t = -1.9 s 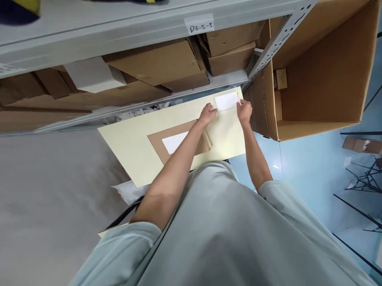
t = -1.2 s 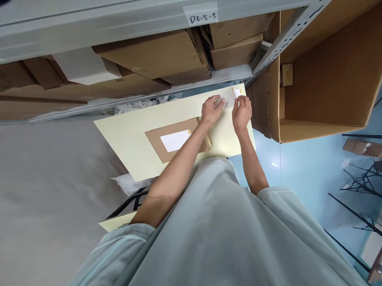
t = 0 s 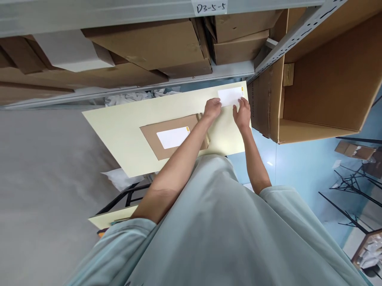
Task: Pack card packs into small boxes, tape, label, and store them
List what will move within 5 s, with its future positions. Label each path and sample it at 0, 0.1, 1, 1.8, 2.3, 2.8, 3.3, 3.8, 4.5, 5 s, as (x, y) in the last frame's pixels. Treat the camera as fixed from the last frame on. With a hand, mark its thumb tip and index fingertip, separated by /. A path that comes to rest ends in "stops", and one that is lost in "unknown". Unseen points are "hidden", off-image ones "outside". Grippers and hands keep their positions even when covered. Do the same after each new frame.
white adhesive label: (230, 96) (230, 96) (254, 90) (255, 92) (272, 104) (184, 140) (120, 182) (82, 193) (91, 220) (99, 189)
translucent label backing paper: hidden hidden hidden hidden hidden hidden hidden hidden (117, 197) (117, 170)
right hand: (233, 103)/(235, 99) (234, 105)/(235, 100) (262, 87)/(259, 89) (265, 86)/(260, 91) (273, 105)/(266, 104) (193, 155)/(191, 152) (139, 173)/(168, 162) (114, 177)/(150, 168) (108, 193)/(124, 180) (136, 177)/(141, 178)

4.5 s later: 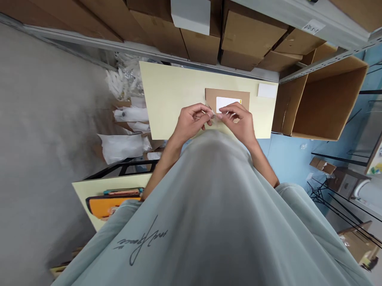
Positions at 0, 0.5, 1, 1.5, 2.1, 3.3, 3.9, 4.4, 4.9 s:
white adhesive label: (217, 119) (211, 108) (218, 121) (223, 119) (222, 109) (236, 113) (234, 107) (229, 106) (229, 106)
translucent label backing paper: (214, 119) (194, 110) hidden hidden hidden hidden hidden hidden hidden
left hand: (216, 114)/(209, 116) (184, 115)/(182, 116) unknown
right hand: (215, 112)/(219, 110) (224, 112)/(225, 114) (224, 122)/(227, 126) (229, 120)/(230, 125) (223, 123)/(221, 125) (240, 114)/(241, 119) (244, 107)/(246, 110) (238, 105)/(241, 109) (238, 105)/(240, 109)

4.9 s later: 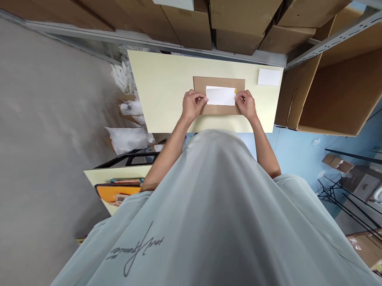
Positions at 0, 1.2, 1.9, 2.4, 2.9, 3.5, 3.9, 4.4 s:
small brown cardboard box: (219, 95) (219, 95) (219, 95) (219, 95) (219, 95) (237, 116) (242, 130) (271, 151)
white adhesive label: (221, 96) (221, 96) (221, 96) (221, 96) (221, 96) (246, 115) (263, 128) (283, 143)
left hand: (211, 98)/(204, 100) (209, 102)/(205, 101) (225, 103)/(222, 89) (219, 99)/(215, 86) unknown
right hand: (232, 95)/(236, 99) (233, 94)/(234, 100) (221, 97)/(226, 85) (228, 97)/(230, 85) (235, 115)/(243, 107) (259, 115)/(257, 112) (265, 132)/(262, 130) (296, 159)/(292, 153)

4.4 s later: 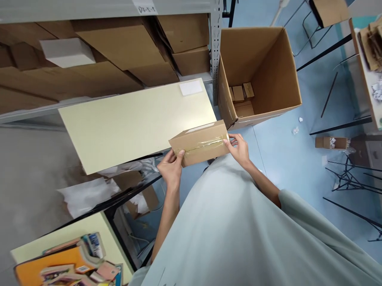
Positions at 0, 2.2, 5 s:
small brown cardboard box: (200, 143) (235, 98) hidden
right hand: (223, 138)/(225, 137) (235, 105)/(236, 108) outside

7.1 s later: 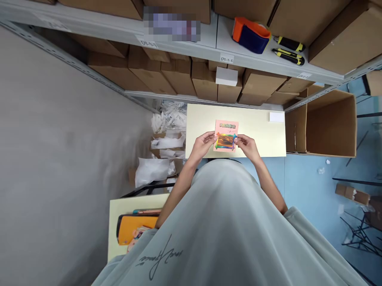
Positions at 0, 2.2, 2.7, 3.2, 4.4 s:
pink card pack: (226, 136) (247, 126) (239, 121) (217, 127) (195, 114)
left hand: (219, 138)/(217, 134) (255, 138)/(260, 137) (232, 122)/(230, 119) (219, 132)/(224, 133) (192, 119)/(190, 116)

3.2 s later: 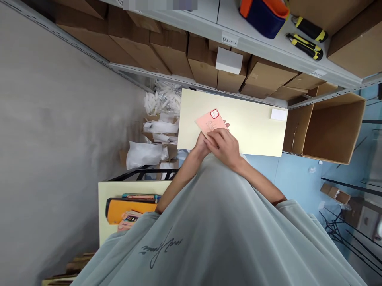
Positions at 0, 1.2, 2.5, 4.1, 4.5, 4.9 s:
pink card pack: (212, 126) (191, 103) stops
white foam wrapping sheet: (144, 154) (144, 154) (144, 154) (124, 157) (147, 134) (213, 117)
left hand: (213, 132)/(219, 132) (187, 109)/(185, 105) (208, 156)/(205, 157) (130, 167)/(134, 167) (124, 153)/(145, 147) (190, 129)/(192, 132)
right hand: (206, 138)/(205, 135) (199, 111)/(200, 110) (215, 151)/(213, 150) (125, 157)/(134, 155) (134, 140)/(148, 139) (222, 129)/(225, 131)

